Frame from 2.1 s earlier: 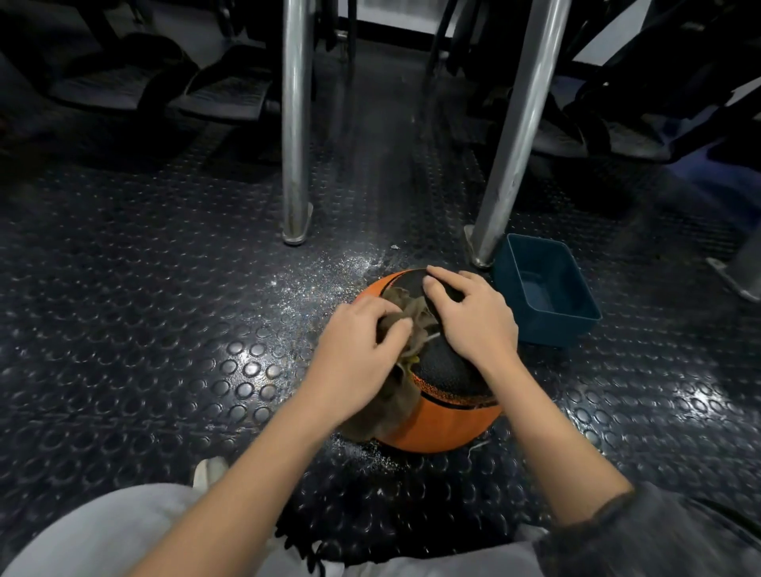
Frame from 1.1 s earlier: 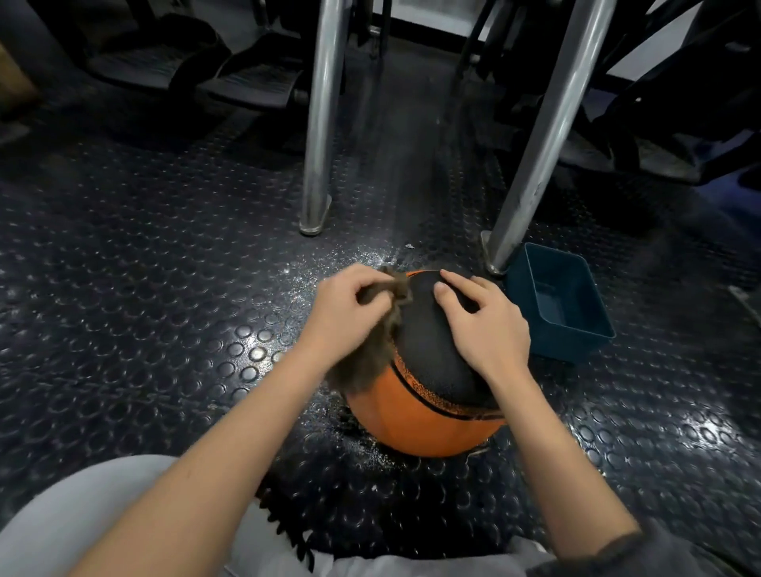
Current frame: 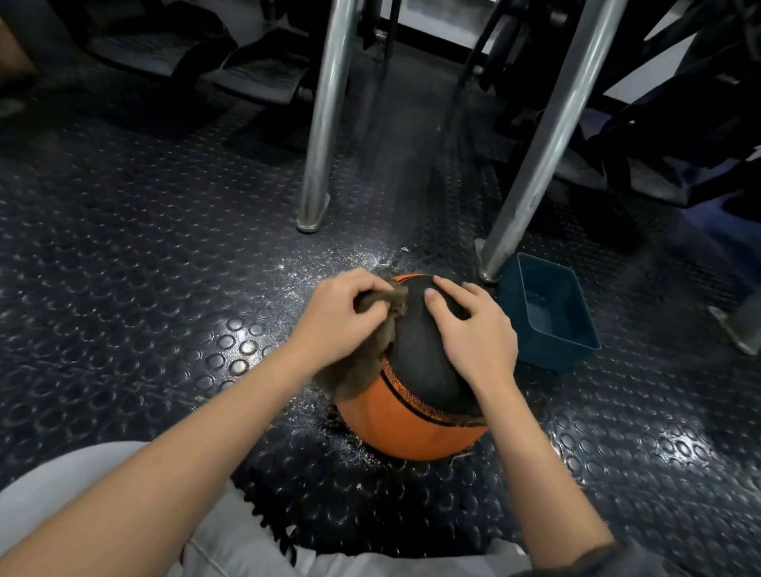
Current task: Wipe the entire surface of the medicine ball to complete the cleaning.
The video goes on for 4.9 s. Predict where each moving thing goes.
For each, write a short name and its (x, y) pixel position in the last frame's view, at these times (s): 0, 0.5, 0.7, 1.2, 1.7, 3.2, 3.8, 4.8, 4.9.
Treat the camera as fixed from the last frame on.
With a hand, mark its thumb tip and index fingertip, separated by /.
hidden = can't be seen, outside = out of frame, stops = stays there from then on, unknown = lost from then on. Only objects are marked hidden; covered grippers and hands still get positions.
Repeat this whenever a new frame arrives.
olive-brown cleaning cloth: (370, 340) (373, 357) (366, 332) (365, 360) (365, 373) (366, 354) (354, 332) (358, 330) (368, 358)
left hand: (380, 300)/(393, 293) (382, 332)/(400, 328) (384, 292)/(398, 284) (382, 324)/(395, 319) (382, 344)/(397, 337) (372, 337)/(397, 320) (371, 295)/(389, 279) (380, 291)/(390, 286) (379, 315)/(392, 308)
right hand: (429, 285)/(431, 272) (428, 280)/(428, 270) (430, 290)/(431, 273) (427, 284)/(425, 270) (424, 283)/(421, 269) (416, 286)/(399, 274) (414, 293)/(404, 279) (418, 292)/(416, 269) (422, 289)/(417, 267)

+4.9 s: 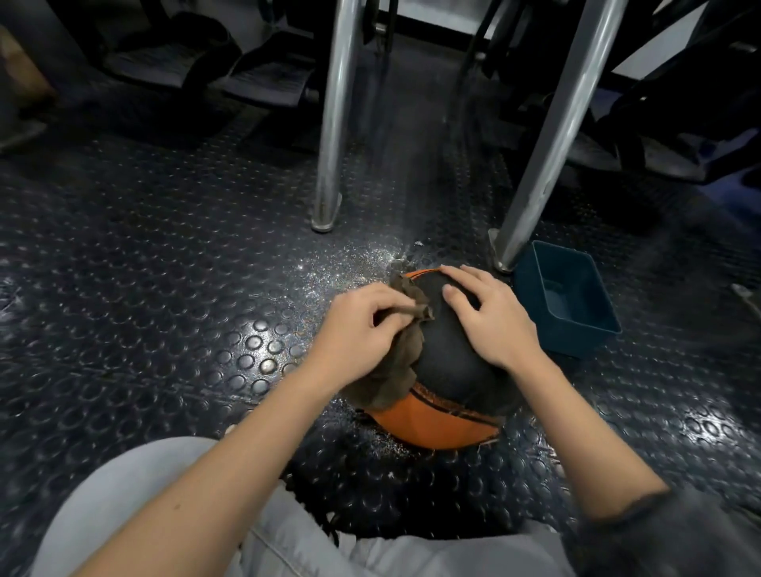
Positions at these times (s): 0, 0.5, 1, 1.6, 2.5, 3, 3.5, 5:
orange and black medicine ball: (438, 358) (428, 362) (429, 369) (437, 364) (442, 345) (441, 349) (449, 332) (443, 323)
olive-brown cleaning cloth: (396, 351) (376, 330) (400, 303) (403, 338) (400, 347) (381, 317) (418, 337) (450, 345)
left hand: (404, 310)/(417, 302) (393, 284)/(400, 279) (422, 263)/(428, 259) (416, 288)/(422, 283) (397, 294)/(398, 289) (381, 270)/(386, 267) (415, 312)/(421, 299) (419, 273)/(431, 242)
right hand: (444, 282)/(437, 261) (425, 295)/(424, 268) (433, 305)/(432, 275) (446, 293)/(444, 268) (454, 269)/(475, 258) (427, 282)/(421, 260) (454, 246)/(450, 242) (466, 313)/(458, 286)

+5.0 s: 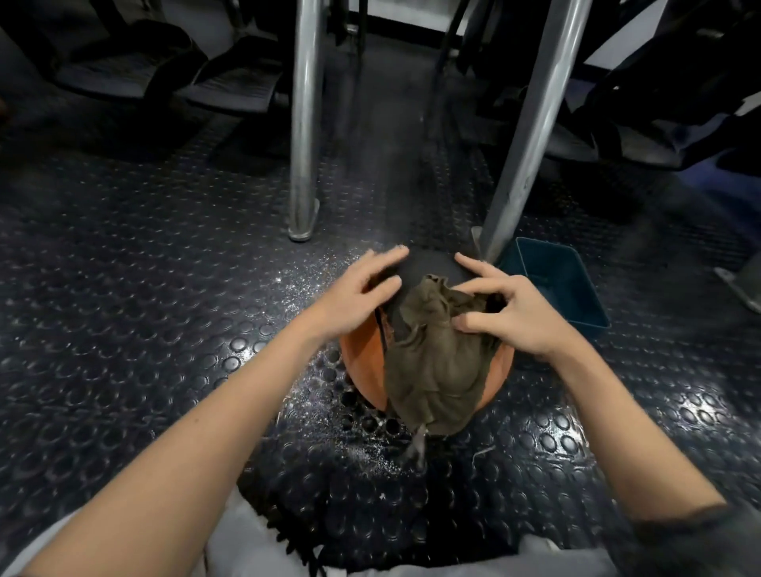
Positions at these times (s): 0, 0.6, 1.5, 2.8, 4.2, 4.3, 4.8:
orange and black medicine ball: (426, 333) (420, 335) (425, 333) (404, 341) (398, 340) (398, 340) (394, 334)
olive-brown cleaning cloth: (434, 357) (452, 307) (499, 323) (458, 329) (456, 337) (486, 359) (473, 326)
left hand: (398, 281)/(408, 248) (418, 291)/(389, 278) (421, 269)/(420, 248) (421, 286)/(423, 260) (414, 282)/(414, 257) (409, 280)/(411, 256) (409, 273)/(406, 250)
right hand: (449, 322)/(438, 294) (440, 277)/(461, 255) (517, 287)/(506, 302) (457, 304)/(457, 305) (467, 309)/(460, 316) (492, 321)/(485, 333) (482, 294)/(476, 312)

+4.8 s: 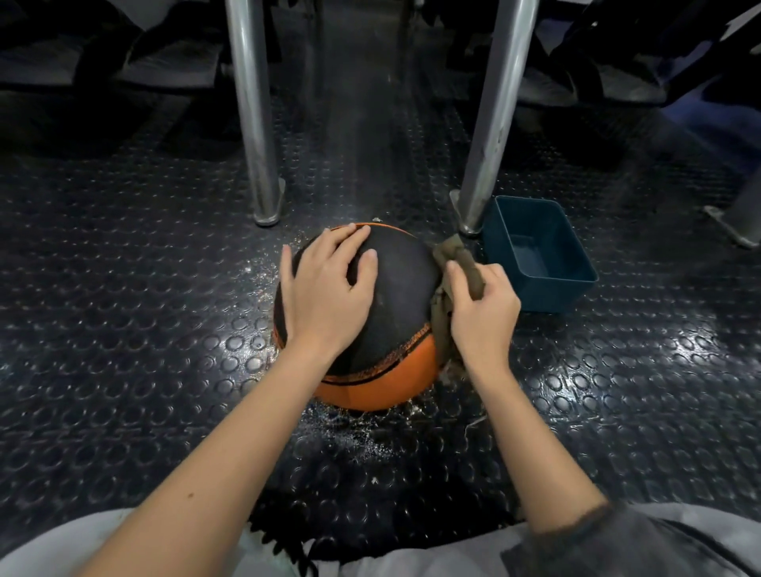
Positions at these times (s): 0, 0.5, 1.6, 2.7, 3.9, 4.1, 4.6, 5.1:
olive-brown cleaning cloth: (449, 297) (463, 322) (427, 298) (462, 291) (463, 302) (399, 312) (397, 317) (398, 321)
left hand: (370, 248)/(368, 223) (378, 250)/(373, 220) (410, 360)/(381, 230) (419, 369)/(387, 236) (377, 326)/(363, 229) (378, 295)/(359, 216) (383, 294)/(362, 214) (396, 308)/(380, 219)
right hand: (455, 263)/(451, 282) (466, 281)/(459, 288) (425, 265)/(428, 262) (458, 246)/(454, 256) (464, 273)/(456, 281) (395, 305)/(402, 312) (397, 315)/(410, 315) (394, 306)/(407, 314)

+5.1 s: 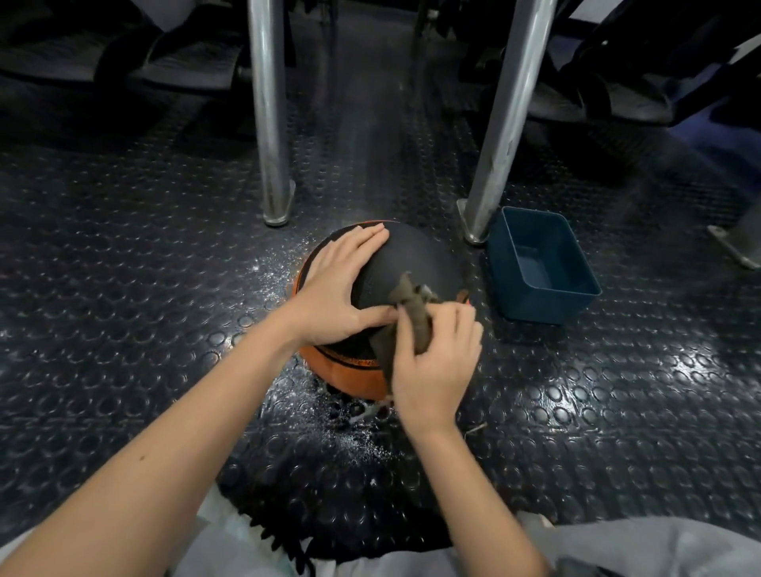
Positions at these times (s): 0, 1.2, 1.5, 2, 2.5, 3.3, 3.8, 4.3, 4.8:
orange and black medicine ball: (380, 310) (423, 341) (423, 349) (408, 344) (425, 359) (424, 366) (410, 359) stops
olive-brown cleaning cloth: (404, 325) (513, 315) (463, 271) (496, 322) (505, 314) (503, 343) (460, 371) (473, 275) (469, 288)
left hand: (404, 312)/(391, 224) (447, 283)/(431, 267) (441, 302)/(429, 277) (416, 257)/(389, 235) (459, 291)/(442, 253) (442, 306)/(437, 267) (434, 258)/(422, 246) (428, 261)/(418, 245) (436, 267)/(435, 250)
right hand: (401, 310)/(413, 318) (494, 278)/(491, 295) (436, 233)/(444, 259) (500, 283)/(487, 293) (493, 280)/(484, 286) (510, 319)/(496, 305) (455, 361)/(458, 346) (466, 264)/(462, 279) (456, 253)/(457, 260)

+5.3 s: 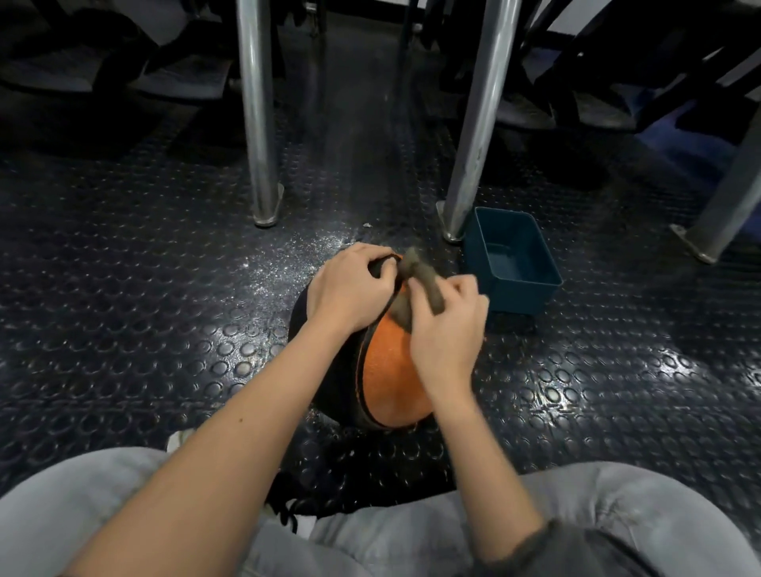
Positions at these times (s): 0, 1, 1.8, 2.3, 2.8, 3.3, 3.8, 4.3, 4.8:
orange and black medicine ball: (375, 340) (379, 332) (378, 328) (373, 325) (362, 326) (367, 322) (361, 327) stops
olive-brown cleaning cloth: (414, 288) (395, 367) (398, 400) (398, 339) (389, 313) (397, 334) (443, 353) (420, 344) (436, 353)
left hand: (392, 254)/(392, 242) (389, 239)/(386, 235) (388, 236)/(384, 234) (374, 233)/(375, 235) (351, 234)/(353, 236) (354, 233)/(353, 232) (336, 237)/(335, 236) (335, 236)/(334, 236) (322, 240)/(318, 237)
right hand: (417, 276)/(417, 280) (405, 369)/(406, 333) (409, 396)/(407, 366) (423, 314)/(417, 290) (413, 282)/(408, 257) (423, 305)/(426, 296) (477, 339)/(479, 328) (436, 318)/(430, 303) (466, 332)/(460, 317)

